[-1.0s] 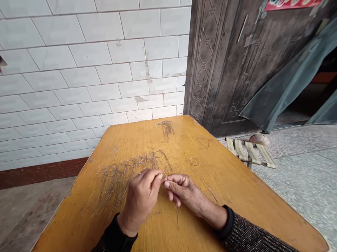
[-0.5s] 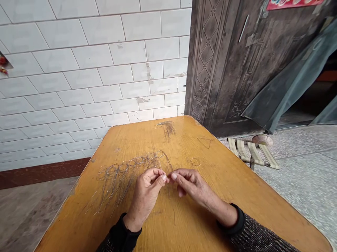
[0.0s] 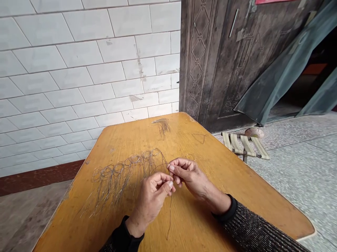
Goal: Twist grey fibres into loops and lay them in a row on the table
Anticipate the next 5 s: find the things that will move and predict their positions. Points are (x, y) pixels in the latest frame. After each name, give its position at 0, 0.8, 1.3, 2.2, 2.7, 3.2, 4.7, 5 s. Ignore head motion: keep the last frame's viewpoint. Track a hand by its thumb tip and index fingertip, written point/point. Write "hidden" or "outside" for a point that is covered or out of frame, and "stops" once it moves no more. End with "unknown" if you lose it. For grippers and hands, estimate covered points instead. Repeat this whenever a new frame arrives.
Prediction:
thin grey fibre strand: (172, 194) (177, 189) (183, 181) (194, 168) (181, 193) (183, 194) (182, 189) (184, 189)
left hand: (172, 181)/(174, 185) (180, 191)/(178, 194) (186, 203)/(181, 204) (180, 213)/(177, 214) (161, 176)/(160, 172) (155, 172)/(157, 174) (152, 169)/(152, 174) (149, 168)/(150, 172)
right hand: (170, 166)/(170, 172) (174, 161)/(176, 168) (179, 155)/(182, 161) (192, 145)/(194, 148) (172, 162)/(177, 169) (171, 165)/(175, 171) stops

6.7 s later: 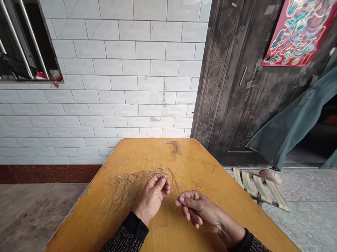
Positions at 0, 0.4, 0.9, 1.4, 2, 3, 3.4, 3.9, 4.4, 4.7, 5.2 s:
thin grey fibre strand: (176, 198) (183, 162) (176, 148) (176, 148) hidden hidden hidden hidden hidden hidden hidden
thin grey fibre strand: (200, 188) (200, 188) (200, 188) (200, 188) (207, 191) (182, 190) (188, 199) (188, 199) (198, 205) (202, 207) (204, 211)
left hand: (166, 179)/(166, 180) (175, 194)/(180, 196) unknown
right hand: (179, 196)/(177, 207) (182, 157)/(181, 160) (178, 145)/(177, 146) (185, 144)/(184, 148) (205, 187)/(211, 191) (179, 190)/(176, 189) (179, 187)/(180, 191) (180, 186)/(177, 186) (185, 183)/(183, 185) (187, 181)/(185, 183) (185, 188)/(185, 190)

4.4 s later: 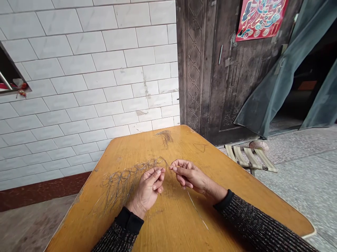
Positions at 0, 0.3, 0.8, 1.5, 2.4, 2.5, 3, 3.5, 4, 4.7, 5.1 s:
thin grey fibre strand: (184, 185) (188, 185) (192, 189) (190, 193) (193, 189) (193, 185) (196, 178) (196, 177) (194, 188) (183, 193) (181, 196)
left hand: (161, 171)/(164, 171) (162, 178)/(165, 172) (155, 174)/(162, 171) (163, 180)/(169, 179) (162, 181)/(170, 178) (162, 179)/(168, 177) (162, 178)/(163, 184) (151, 171)/(151, 178) (162, 177)/(165, 177) (159, 174)/(162, 172) (160, 175)/(163, 177)
right hand: (173, 167)/(172, 170) (175, 165)/(174, 168) (174, 172)/(176, 175) (170, 178)/(172, 182) (174, 175)/(173, 180) (175, 172)/(174, 176) (178, 170)/(176, 174) (179, 165)/(179, 170) (173, 172)/(174, 176) (171, 176)/(169, 178) (170, 180)/(167, 183)

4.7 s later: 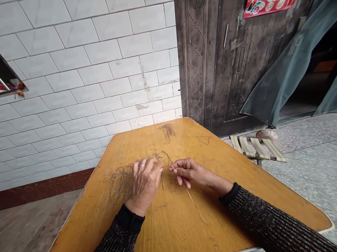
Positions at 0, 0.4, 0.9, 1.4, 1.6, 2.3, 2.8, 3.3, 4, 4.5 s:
thin grey fibre strand: (185, 188) (183, 191) (184, 202) (182, 198) (185, 193) (180, 194) (174, 178) (180, 182) (184, 179) (189, 173)
left hand: (160, 169)/(163, 167) (161, 170)/(165, 172) (163, 174)/(167, 178) (165, 174)/(168, 178) (165, 173)/(168, 171) (166, 175)/(171, 178) (154, 162)/(156, 162) (185, 182)/(183, 178) (186, 190)/(190, 185) (193, 195)/(196, 192)
right hand: (173, 171)/(171, 173) (171, 175)/(168, 178) (169, 186)/(173, 191) (166, 179)/(171, 181) (167, 173)/(173, 175) (171, 177)/(171, 176) (175, 160)/(180, 161) (176, 162)/(179, 164) (180, 162)/(180, 163) (183, 156)/(183, 158)

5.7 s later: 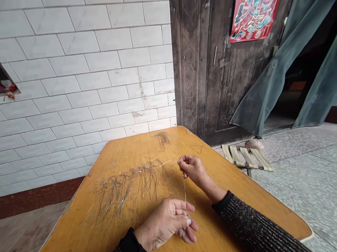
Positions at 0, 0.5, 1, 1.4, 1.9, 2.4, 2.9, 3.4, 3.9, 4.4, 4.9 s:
thin grey fibre strand: (184, 182) (182, 185) (185, 188) (183, 188) (184, 185) (182, 189) (182, 188) (165, 170) (156, 175) (154, 173) (151, 169)
left hand: (195, 219)/(193, 211) (161, 178)/(159, 170) (160, 176)/(163, 176) (154, 170)/(155, 175) (153, 171)/(153, 169) (156, 173)/(154, 173) (154, 170)/(152, 173) (141, 165)/(139, 167) (133, 164)/(131, 167) (150, 169)/(152, 167) (150, 171)/(150, 169)
right hand: (179, 162)/(180, 164) (174, 167)/(177, 170) (173, 171)/(176, 173) (172, 172)/(175, 173) (175, 168)/(178, 170) (172, 172)/(174, 173) (171, 172)/(173, 173) (166, 170)/(167, 178) (157, 192)/(162, 197) (157, 193)/(161, 197) (155, 200)/(158, 204)

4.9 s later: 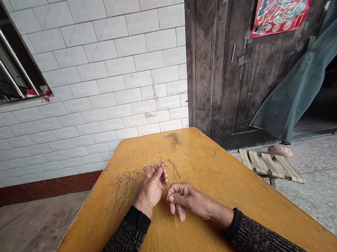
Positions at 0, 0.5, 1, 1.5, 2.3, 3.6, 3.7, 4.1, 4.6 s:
thin grey fibre strand: (163, 167) (162, 164) (163, 165) (168, 163) (174, 138) hidden hidden hidden hidden
looped grey fibre strand: (174, 165) (174, 165) (174, 165) (174, 165) (174, 165) (178, 167) (180, 166) (188, 166) (186, 160)
left hand: (163, 170)/(162, 168) (164, 170)/(163, 169) (164, 169)/(162, 168) (158, 166)/(164, 167) (187, 199)/(186, 204) (187, 202)/(185, 208) (185, 200)/(184, 207) (177, 191)/(181, 194) (170, 183)/(171, 172)
right hand: (168, 197)/(170, 201) (167, 197)/(170, 202) (166, 197)/(169, 203) (173, 175)/(175, 180) (173, 138)/(174, 140) (186, 173)/(185, 175) (188, 173)/(187, 176) (200, 173)/(199, 176) (199, 165)/(205, 168)

